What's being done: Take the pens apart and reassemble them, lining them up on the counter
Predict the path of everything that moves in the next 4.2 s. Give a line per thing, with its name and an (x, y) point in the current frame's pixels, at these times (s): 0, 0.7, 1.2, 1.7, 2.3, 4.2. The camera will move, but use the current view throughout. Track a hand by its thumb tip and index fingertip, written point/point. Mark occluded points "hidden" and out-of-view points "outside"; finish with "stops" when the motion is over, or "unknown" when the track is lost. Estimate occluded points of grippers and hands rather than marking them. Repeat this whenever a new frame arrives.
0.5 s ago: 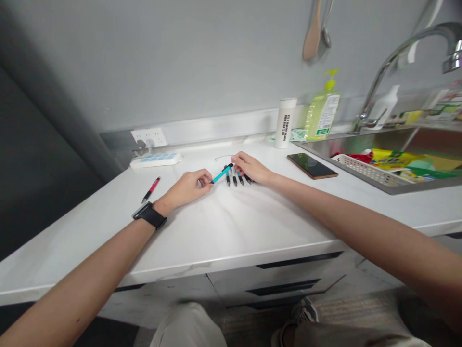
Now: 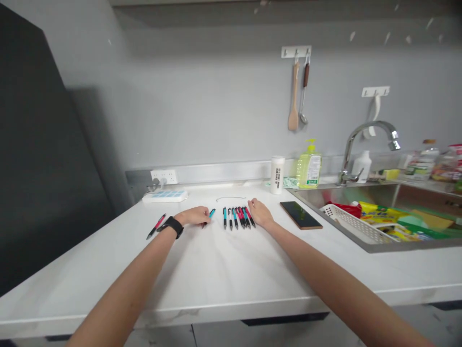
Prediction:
teal pen with black grip: (209, 216) (218, 217) stops
red pen (barrel): (157, 227) (157, 227) (163, 222) (169, 217) (208, 205) (214, 209)
left hand: (207, 223)/(207, 221) (218, 215)/(216, 217) (166, 222)/(161, 219) (170, 222)/(165, 217) (212, 214)/(212, 216) (222, 225)/(218, 221)
right hand: (250, 200)/(250, 205) (255, 198)/(253, 207) (241, 202)/(241, 212) (239, 204)/(240, 213) (239, 206)/(240, 214) (231, 222)/(225, 224)

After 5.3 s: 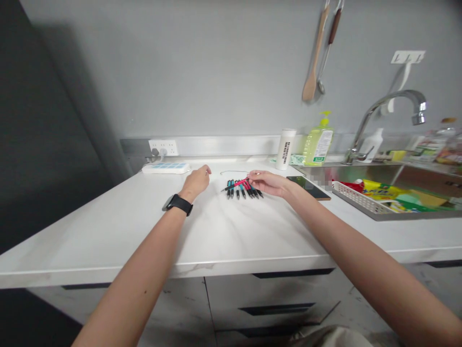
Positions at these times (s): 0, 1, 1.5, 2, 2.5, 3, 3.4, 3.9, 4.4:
red pen (barrel): (240, 183) (235, 192) (243, 193) (240, 187) (234, 189) (233, 187) (240, 195) (232, 192) (233, 197)
left hand: (206, 175)/(211, 174) (205, 184)/(203, 185) stops
right hand: (248, 176)/(251, 175) (248, 187)/(244, 182) (251, 188)/(244, 181) (250, 185)/(246, 179) (249, 189)/(242, 181) (251, 194)/(242, 183) (252, 196)/(248, 186) (251, 191)/(245, 182) (250, 189)/(243, 181)

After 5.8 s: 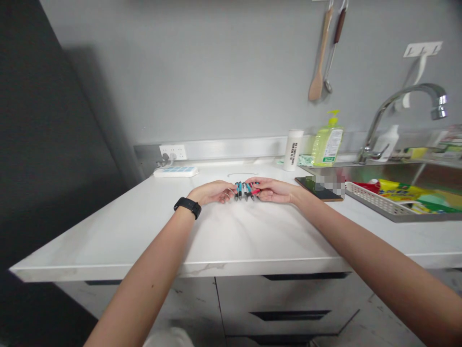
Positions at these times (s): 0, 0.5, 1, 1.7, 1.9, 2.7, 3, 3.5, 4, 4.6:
red pen (barrel): (255, 192) (250, 187) (236, 191) (241, 184) (239, 180) (262, 192) (246, 187) (242, 183) stops
left hand: (240, 190)/(236, 195) (237, 189)/(233, 192) (237, 187)/(235, 194) (240, 177)/(241, 186) (235, 168)/(235, 181) (236, 177)/(235, 186) (243, 191)/(242, 192) (231, 183)/(231, 182) (233, 186)/(229, 190) (238, 186)/(235, 187)
right hand: (254, 189)/(248, 184) (253, 189)/(246, 182) (254, 187)/(247, 179) (254, 197)/(251, 188) (254, 190)/(253, 186) (253, 182)/(249, 184) (254, 177)/(253, 178) (250, 183)/(251, 178) stops

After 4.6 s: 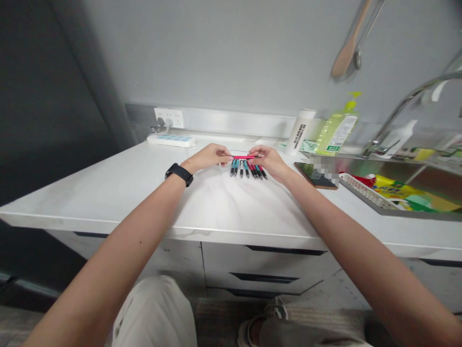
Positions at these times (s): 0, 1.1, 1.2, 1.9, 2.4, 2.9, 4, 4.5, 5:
red pen (barrel): (242, 157) (237, 160) (238, 161) (242, 160) (241, 169) (247, 166) (232, 185) (234, 190) (218, 168)
black pen grip with tip: hidden hidden hidden (219, 174) (202, 177) hidden hidden (202, 173) (202, 173)
thin white ink refill: hidden hidden hidden (230, 167) (219, 170) (230, 171) (212, 171) hidden hidden
left hand: (234, 161)/(231, 162) (234, 160)/(228, 167) (234, 162)/(229, 169) (226, 173)/(227, 173) (209, 175)/(212, 174) (237, 183)/(240, 181) (218, 172)/(217, 174) (203, 166)/(197, 167) (206, 169)/(198, 170)
right hand: (248, 163)/(250, 154) (245, 162)/(249, 153) (246, 161)/(250, 152) (248, 151)/(249, 149) (244, 160)/(245, 158) (248, 156)/(250, 155) (225, 171)/(228, 172) (224, 176)/(226, 178) (228, 168)/(234, 169)

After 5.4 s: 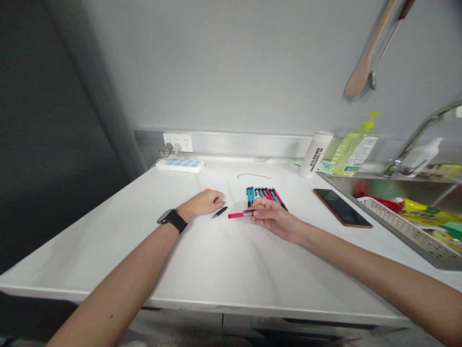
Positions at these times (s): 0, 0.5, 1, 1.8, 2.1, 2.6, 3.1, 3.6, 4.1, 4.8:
red pen (barrel): (240, 215) (246, 215) (239, 223) (243, 225) (239, 220) (240, 212) (241, 215) (256, 232) (242, 229) (240, 215)
right hand: (253, 215)/(254, 209) (252, 210)/(253, 208) (253, 215)/(252, 207) (251, 213)/(252, 205) (252, 219)/(255, 213) (252, 226)/(256, 215) (252, 224)/(255, 215) (250, 213)/(252, 212) (250, 217)/(253, 213) (251, 220)/(259, 215)

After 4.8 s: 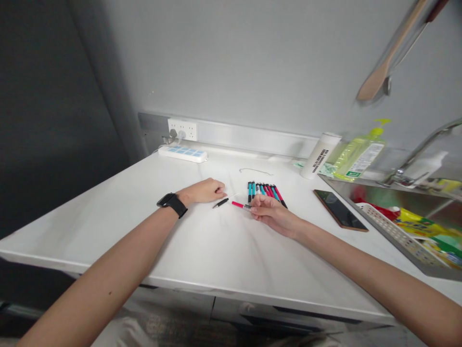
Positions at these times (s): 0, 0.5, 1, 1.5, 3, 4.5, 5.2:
red pen (barrel): (242, 205) (241, 207) (250, 212) stops
thin white ink refill: hidden (238, 190) (255, 196) (263, 194) (244, 211) (250, 220) (248, 222)
left hand: (226, 196)/(215, 195) (229, 197)/(224, 200) (246, 206)/(242, 206) (225, 201)/(219, 204) (224, 200)/(214, 202) (233, 208)/(239, 207) (228, 204)/(230, 198)
right hand: (251, 212)/(259, 208) (242, 219)/(250, 222) (253, 197)/(253, 201) (263, 192)/(263, 195) (247, 217)/(243, 218) (251, 217)/(246, 223) (253, 209)/(250, 210)

